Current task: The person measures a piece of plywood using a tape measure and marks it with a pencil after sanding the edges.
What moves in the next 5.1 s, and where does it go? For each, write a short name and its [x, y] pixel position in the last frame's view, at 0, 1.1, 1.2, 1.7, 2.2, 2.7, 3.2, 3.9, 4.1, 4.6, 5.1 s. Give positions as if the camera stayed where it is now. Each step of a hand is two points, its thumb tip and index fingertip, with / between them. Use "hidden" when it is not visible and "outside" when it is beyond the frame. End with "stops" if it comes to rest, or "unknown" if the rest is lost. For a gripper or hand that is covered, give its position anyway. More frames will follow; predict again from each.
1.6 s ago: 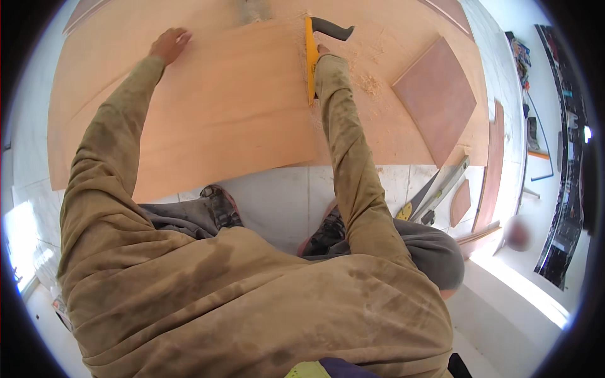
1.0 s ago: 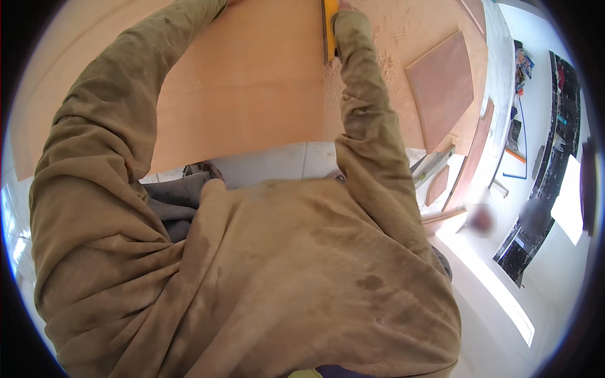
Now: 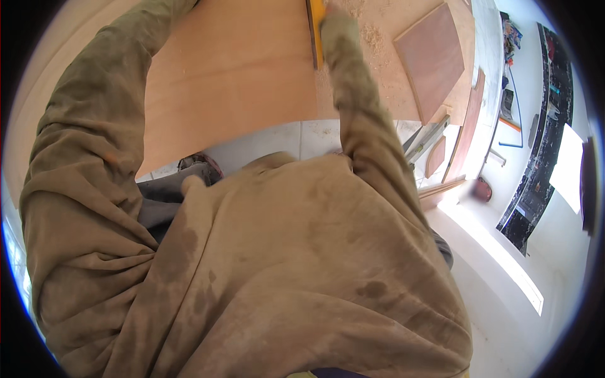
yellow sanding plane with black handle: [316, 26] outside outside outside [322, 2] [325, 21] [326, 38] [329, 54] [325, 49] [327, 75] [305, 68]
large rectangular plywood panel: [199, 66] [199, 66] [199, 66] [199, 66] [199, 66] [199, 66] [199, 66] [199, 66] [199, 66] [176, 54] [129, 46]
right hand: [320, 16]/[322, 24] outside outside outside outside [336, 15]/[327, 16] [337, 36]/[329, 38] [338, 49]/[329, 51] [336, 54]/[329, 55] [336, 68]/[328, 77] [315, 52]/[311, 56]

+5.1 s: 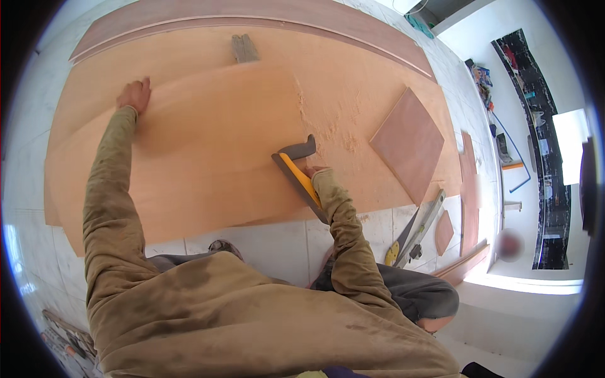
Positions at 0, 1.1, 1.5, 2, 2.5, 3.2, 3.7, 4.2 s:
yellow sanding plane with black handle: [301, 178] [367, 105] [406, 127] [417, 202] [358, 152] [394, 187] [365, 166] [346, 109]
large rectangular plywood panel: [184, 151] [197, 76] [239, 125] [196, 165] [204, 170] [203, 171] [198, 168] [260, 158]
left hand: [145, 78]/[137, 88] [171, 0]/[147, 21] [311, 104]/[317, 76] [286, 191]/[313, 165] [279, 202]/[309, 170] [279, 207]/[312, 173] [280, 207]/[309, 175] [292, 178]/[321, 151]
right hand: [304, 164]/[304, 169] [377, 94]/[364, 90] [410, 116]/[397, 104] [401, 173]/[398, 158] [357, 158]/[351, 153] [364, 160]/[364, 150] [357, 141]/[353, 135] [359, 117]/[351, 113]

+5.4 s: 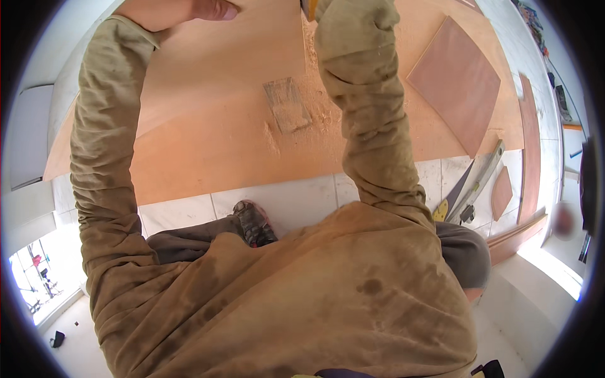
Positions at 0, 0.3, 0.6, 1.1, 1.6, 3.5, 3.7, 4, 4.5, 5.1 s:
yellow sanding plane with black handle: [309, 8] [328, 63] [359, 37] [448, 68] [471, 100] [451, 93] [455, 94] [461, 96] stops
large rectangular plywood panel: [194, 71] [193, 60] [178, 60] [217, 157] [219, 117] [199, 140] [200, 131] [190, 128] [135, 132] hidden
left hand: [236, 13]/outside [250, 0]/outside outside [275, 219]/[328, 205] [277, 155]/[314, 142] [189, 203]/[190, 204] [198, 187]/[203, 186] [178, 180]/[183, 173] [133, 177]/[131, 169] unknown
right hand: outside [334, 60]/[329, 61] [352, 37]/[345, 41] [449, 57]/[452, 57] [480, 84]/[476, 89] [459, 80]/[462, 85] [444, 67]/[445, 69] [318, 96]/[317, 88] [311, 82]/[307, 64] unknown

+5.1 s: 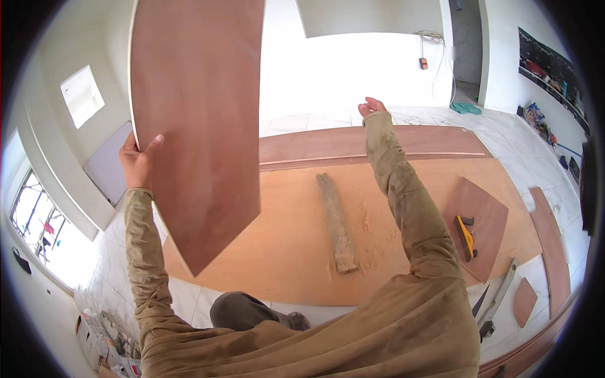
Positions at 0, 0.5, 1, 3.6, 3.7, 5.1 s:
large rectangular plywood panel: [199, 109] [304, 192] [320, 227] [315, 240] stops
tape measure with green blade: hidden hidden hidden [512, 281] [498, 260] [320, 239]
left hand: [157, 136]/[151, 128] [236, 165]/[244, 149] [270, 186]/[266, 183] [296, 281]/[311, 259] [298, 281]/[317, 257] [319, 233]/[323, 235]
right hand: [361, 108]/[366, 103] [441, 159]/[433, 155] [406, 192]/[410, 198] [513, 292]/[521, 284] [497, 268]/[505, 250] [334, 335]/[328, 313]

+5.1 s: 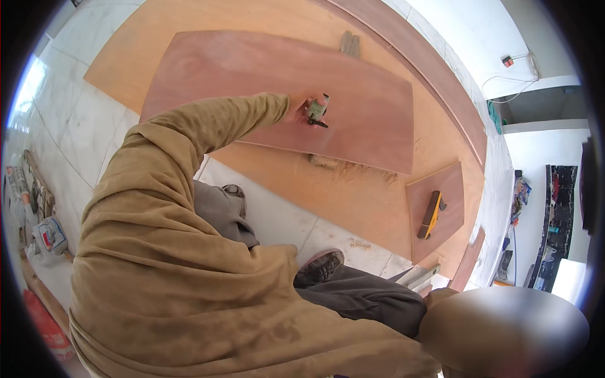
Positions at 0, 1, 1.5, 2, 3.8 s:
tape measure with green blade: [317, 109] [289, 116] [293, 110] [285, 88] [270, 136]
left hand: [323, 102]/[322, 106] [306, 110]/[306, 109] [298, 99]/[302, 105] [293, 76]/[300, 81] [288, 130]/[284, 129]

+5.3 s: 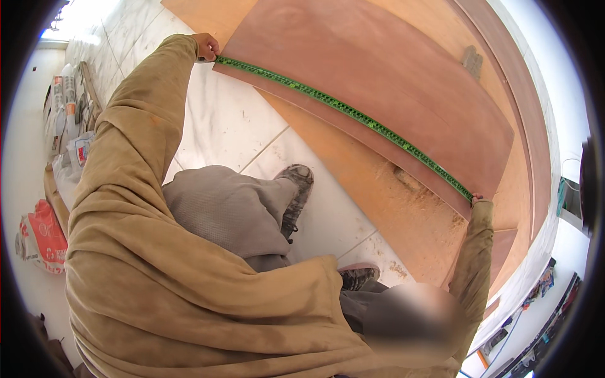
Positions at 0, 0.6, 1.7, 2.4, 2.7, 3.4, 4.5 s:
left hand: [212, 60]/[215, 57] [210, 60]/[215, 58] [210, 60]/[216, 57] [211, 60]/[215, 57] [208, 59]/[212, 57] [200, 52]/[203, 51] [206, 50]/[210, 45]
right hand: [472, 196]/[470, 196] [479, 203]/[477, 202] [487, 214]/[486, 212] [488, 213]/[485, 211] [485, 210]/[482, 210] [480, 208]/[478, 211] [483, 217]/[482, 218]

